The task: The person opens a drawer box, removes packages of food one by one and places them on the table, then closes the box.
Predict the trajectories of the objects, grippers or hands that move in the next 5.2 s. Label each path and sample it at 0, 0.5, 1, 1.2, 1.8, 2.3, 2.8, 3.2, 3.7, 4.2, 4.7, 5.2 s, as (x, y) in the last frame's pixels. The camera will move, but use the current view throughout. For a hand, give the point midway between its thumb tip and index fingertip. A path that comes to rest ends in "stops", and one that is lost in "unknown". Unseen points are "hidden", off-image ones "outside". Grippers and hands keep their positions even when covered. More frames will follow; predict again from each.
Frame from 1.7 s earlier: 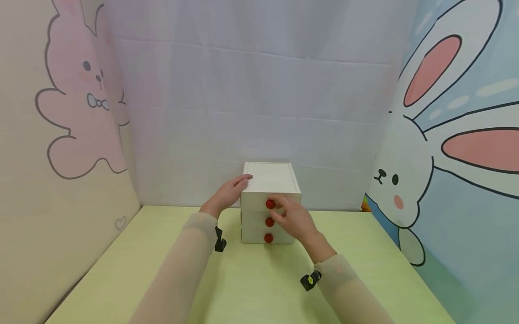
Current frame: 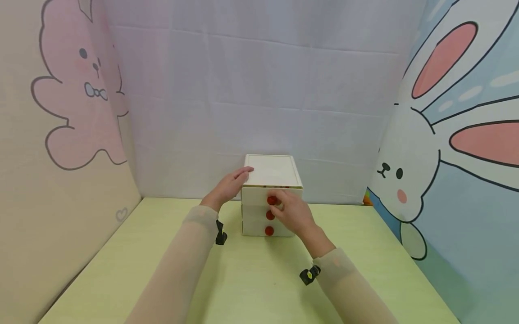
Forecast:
white top drawer with red knob: (272, 198) (272, 200) (273, 201) (273, 201) (273, 202) (273, 203) (273, 204) (273, 205) stops
right hand: (268, 202) (268, 204) (268, 205) (268, 206) (267, 209) (268, 211) (268, 212) (268, 213) (269, 215) (269, 217) stops

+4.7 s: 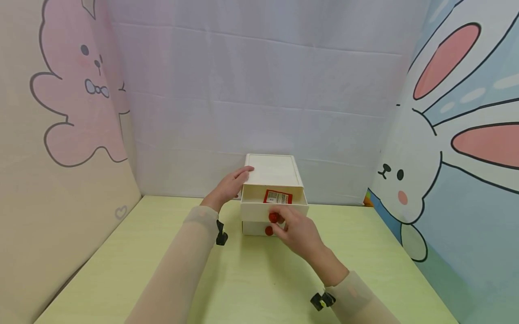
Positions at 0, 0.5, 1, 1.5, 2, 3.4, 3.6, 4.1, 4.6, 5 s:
right hand: (269, 219) (269, 221) (269, 222) (269, 224) (269, 225) (270, 230) (270, 231) (270, 233) stops

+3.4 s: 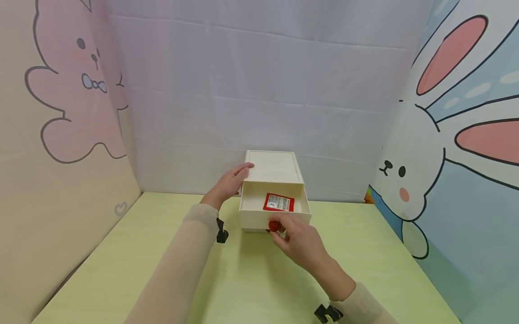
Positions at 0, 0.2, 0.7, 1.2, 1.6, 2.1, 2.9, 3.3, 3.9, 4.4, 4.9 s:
right hand: (270, 228) (270, 229) (270, 231) (270, 232) (270, 234) (270, 235) (275, 218) (276, 195) (272, 205) (273, 206) (278, 203)

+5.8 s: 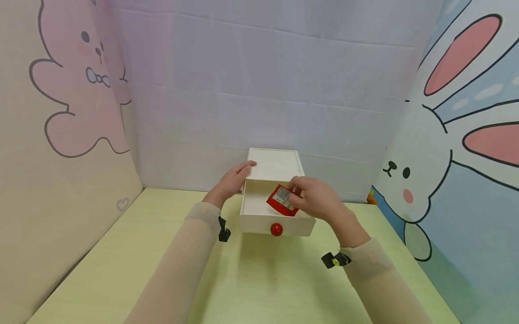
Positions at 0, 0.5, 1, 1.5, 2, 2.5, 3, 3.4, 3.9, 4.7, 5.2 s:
red food packet with white label: (283, 201) (294, 183) (324, 170) (336, 182) (332, 200) (327, 210) (323, 218) stops
right hand: (289, 196) (304, 180) (334, 168) (345, 182) (342, 200) (335, 210) (331, 216) (333, 218) (329, 208) (310, 186) (290, 207)

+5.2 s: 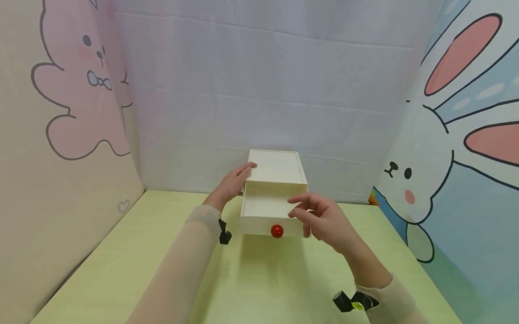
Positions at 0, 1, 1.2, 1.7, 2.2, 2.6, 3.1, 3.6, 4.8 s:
white top drawer with red knob: (277, 215) (277, 215) (277, 215) (277, 214) (277, 212) (277, 211) (277, 208) (277, 205) (276, 199)
right hand: (290, 208) (274, 235) (273, 234) (273, 233) (272, 229) (273, 226) (272, 222) (272, 218) (272, 205)

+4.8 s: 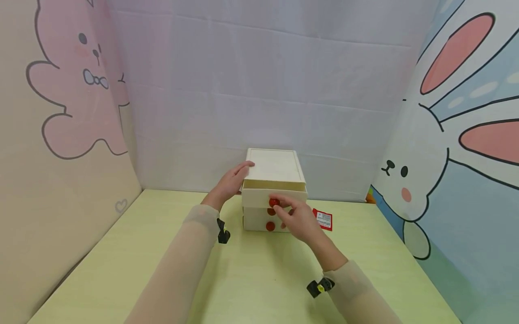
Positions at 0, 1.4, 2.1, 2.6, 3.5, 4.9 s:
right hand: (270, 203) (269, 194) (269, 192) (270, 192) (272, 213) (268, 211)

